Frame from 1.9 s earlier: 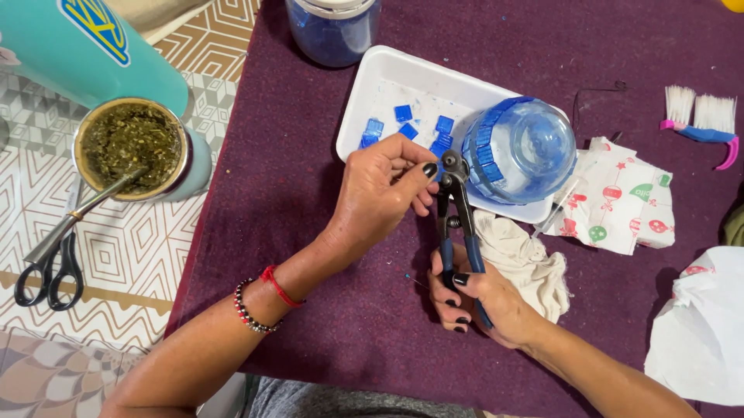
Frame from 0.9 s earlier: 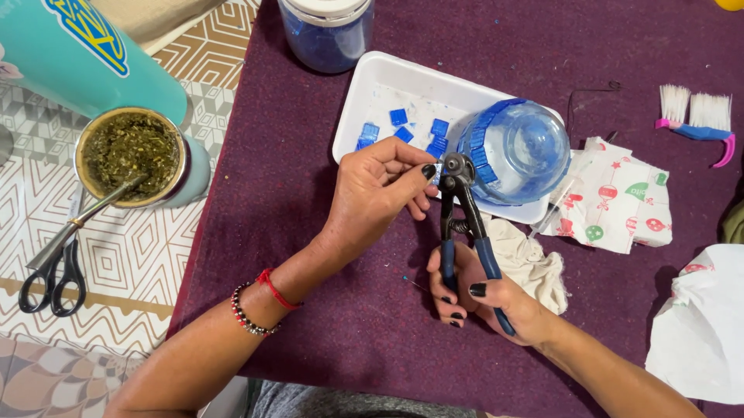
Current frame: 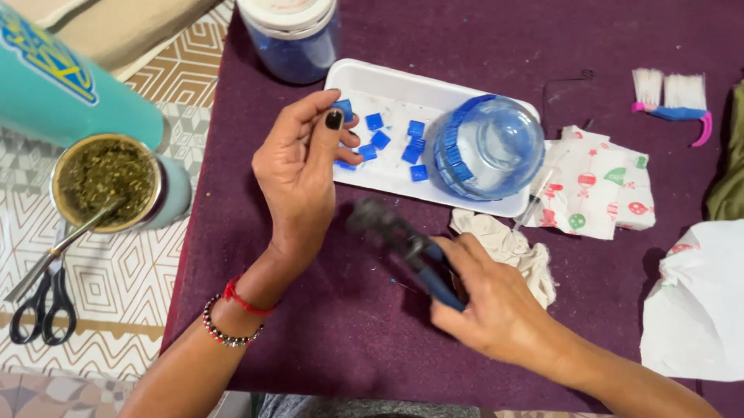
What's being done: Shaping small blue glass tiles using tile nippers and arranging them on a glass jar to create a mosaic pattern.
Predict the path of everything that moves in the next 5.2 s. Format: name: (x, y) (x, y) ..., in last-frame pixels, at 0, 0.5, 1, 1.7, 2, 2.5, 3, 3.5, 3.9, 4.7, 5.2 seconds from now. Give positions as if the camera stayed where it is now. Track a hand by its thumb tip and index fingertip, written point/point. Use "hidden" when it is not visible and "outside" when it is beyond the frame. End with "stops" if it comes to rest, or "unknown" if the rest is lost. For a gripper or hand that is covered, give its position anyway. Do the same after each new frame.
tile nippers with dark blue handles: (409, 247) (401, 255) (405, 264) stops
small blue glass tile: (343, 110) (426, 186) (480, 203) (477, 188) (474, 185) (476, 181) (476, 181) (476, 184) (475, 181) (474, 182) (484, 188)
left hand: (332, 115)/(333, 96) (404, 184)/(438, 178) (466, 205)/(475, 194) (454, 190)/(472, 139) (457, 185)/(464, 135) (459, 177)/(463, 125) (461, 177)/(463, 125) (453, 179)/(460, 122) (455, 177)/(462, 125) (446, 168)/(467, 158) (447, 172)/(466, 161)
right hand: (433, 303)/(425, 242) (414, 287)/(447, 221) (488, 213)/(501, 196) (488, 187)/(488, 186) (485, 183)/(485, 182) (486, 180)/(489, 180) (483, 181)/(484, 182) (496, 181)/(491, 175) (485, 181)/(484, 177) (495, 186)/(487, 177) (490, 189)/(493, 185)

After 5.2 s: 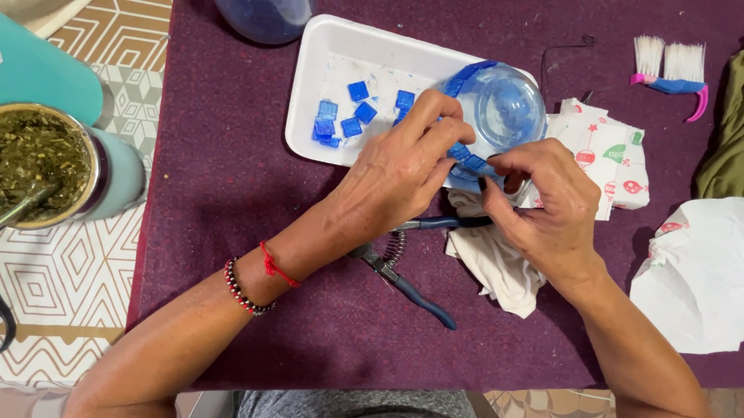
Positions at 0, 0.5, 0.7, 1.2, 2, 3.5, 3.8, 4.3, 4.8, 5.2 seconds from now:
small blue glass tile: (485, 170) (484, 169) (485, 169) (482, 170) (481, 167) (468, 160) (469, 159) (470, 160) (472, 168) (473, 169)
left hand: (444, 152)/(468, 139) (451, 145)/(472, 139) (454, 146)/(472, 141) (446, 155)/(473, 154) (463, 161)/(467, 161) (450, 147)/(462, 138) (450, 150)/(460, 137) (449, 154)/(460, 137) (449, 153)/(473, 135) (463, 162)/(499, 127)
right hand: (492, 171)/(495, 167) (485, 171)/(491, 158) (486, 170)/(490, 161) (486, 171)/(493, 161) (499, 167)/(500, 166) (484, 158)/(482, 156) (481, 160)/(487, 156) (483, 161)/(488, 156) (492, 167)/(488, 164) (487, 175)/(484, 168)

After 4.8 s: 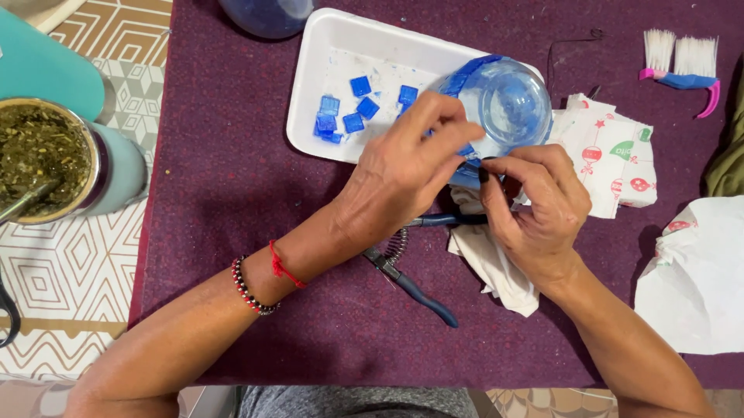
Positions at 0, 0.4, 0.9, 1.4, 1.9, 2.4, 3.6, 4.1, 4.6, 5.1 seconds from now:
small blue glass tile: (474, 165) (475, 166) (476, 167) (489, 162) (481, 161) (480, 162) (478, 159) (478, 159) (478, 159) (489, 171)
left hand: (452, 149)/(476, 130) (465, 158)/(502, 123) (459, 162)/(487, 129) (471, 166)/(456, 112) (461, 164)/(456, 118) (464, 164)/(455, 118) (447, 161)/(460, 115) (456, 160)/(470, 109) (453, 149)/(488, 121) (460, 151)/(475, 162)
right hand: (495, 164)/(491, 161) (490, 172)/(487, 165) (488, 170)/(503, 183) (501, 165)/(505, 155) (494, 162)/(498, 161) (493, 160)/(495, 162) (487, 162)/(530, 164) (495, 166)/(499, 153) (489, 167)/(499, 158) (490, 173)/(504, 170)

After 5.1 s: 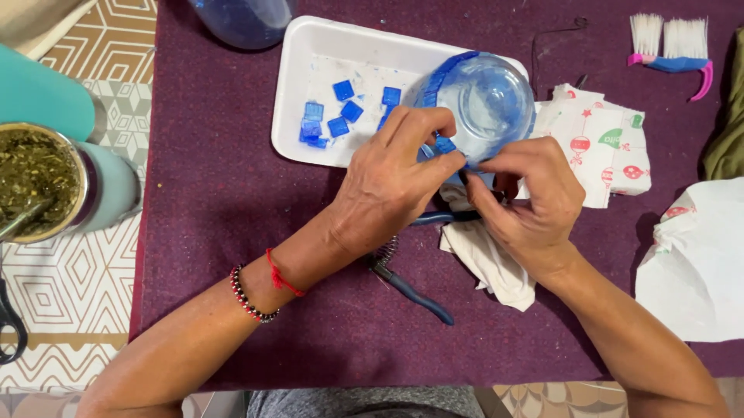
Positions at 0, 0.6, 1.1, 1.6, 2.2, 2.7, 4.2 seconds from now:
small blue glass tile: (468, 167) (482, 190) hidden hidden hidden hidden hidden
crumpled off-white rag: (486, 254) (486, 254) (497, 238) (467, 228) (455, 237) (449, 229) (455, 227)
left hand: (438, 149)/(453, 159) (474, 190)/(477, 174) (456, 215)/(478, 211) (451, 222)/(485, 170) (437, 237)/(462, 211) (421, 215)/(441, 218) (441, 252)/(453, 238)
right hand: (471, 169)/(485, 166) (531, 229)/(548, 207) (528, 240)/(526, 241) (471, 242)/(452, 247) (452, 247)/(447, 257) (455, 224)/(437, 220) (448, 229)/(455, 242)

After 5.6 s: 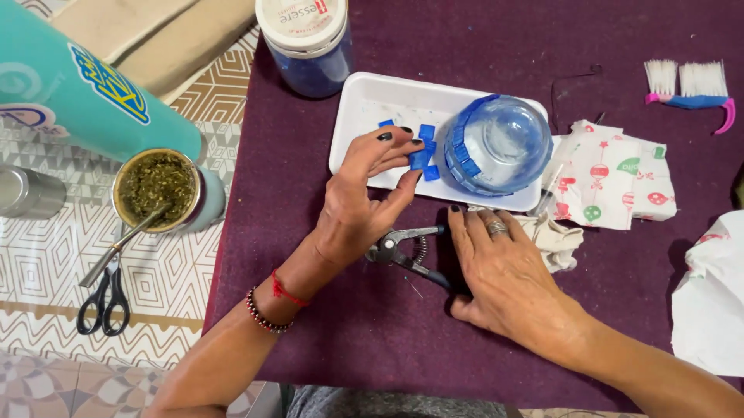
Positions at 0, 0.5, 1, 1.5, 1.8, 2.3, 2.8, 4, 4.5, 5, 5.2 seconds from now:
tile nippers with dark blue handles: (418, 251) (464, 214) (459, 208) (454, 212) (450, 210) stops
small blue glass tile: (418, 160) (382, 131) (414, 157) (417, 162) (420, 161) (419, 163) stops
left hand: (415, 177)/(398, 136) (386, 143)/(345, 95) (415, 168)/(403, 133) (413, 164)/(415, 147) (414, 164)/(420, 152) (412, 163)/(418, 156) (413, 164)/(417, 156) (416, 168)/(420, 159) stops
right hand: (453, 298)/(452, 208) (476, 268)/(477, 235) (456, 269)/(426, 253) (460, 266)/(432, 253) (456, 265)/(428, 251) (455, 267)/(428, 253) (450, 259)/(433, 262) (456, 268)/(430, 262) (453, 269)/(426, 262) (453, 265)/(431, 260) (454, 264)/(427, 255)

